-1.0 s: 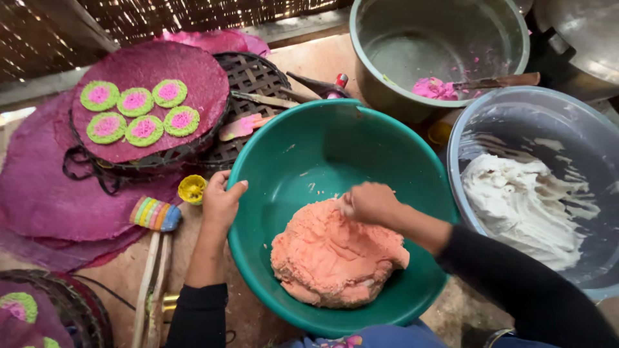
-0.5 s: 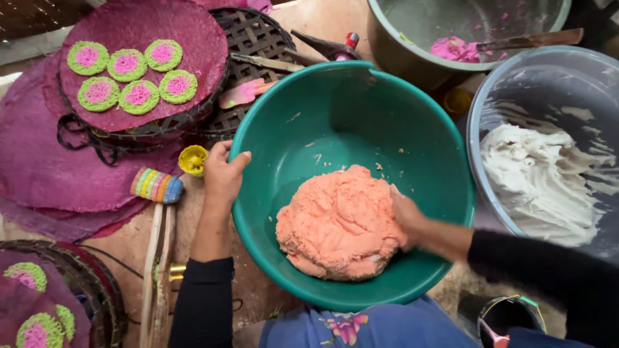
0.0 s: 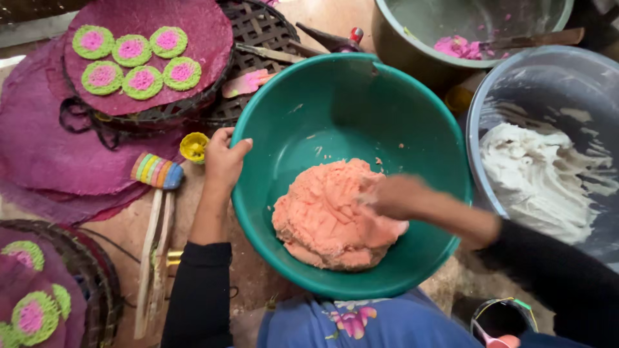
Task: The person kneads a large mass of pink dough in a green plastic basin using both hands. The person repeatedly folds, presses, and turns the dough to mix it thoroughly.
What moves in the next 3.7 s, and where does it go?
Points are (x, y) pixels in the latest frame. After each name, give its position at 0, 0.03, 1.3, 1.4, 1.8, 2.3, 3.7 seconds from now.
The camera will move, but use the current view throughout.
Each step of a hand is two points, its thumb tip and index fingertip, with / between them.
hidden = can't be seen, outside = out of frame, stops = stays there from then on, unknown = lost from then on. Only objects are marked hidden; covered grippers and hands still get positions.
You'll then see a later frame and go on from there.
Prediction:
pink dough mass: (336, 216) (337, 216) (340, 224) (339, 219) (338, 222) (337, 222) (331, 227)
right hand: (366, 209)/(361, 187) (365, 206)/(357, 184) (342, 213)/(325, 189) (340, 214)/(326, 178) (358, 248)/(340, 215) (336, 259)/(319, 227) (347, 241)/(331, 197)

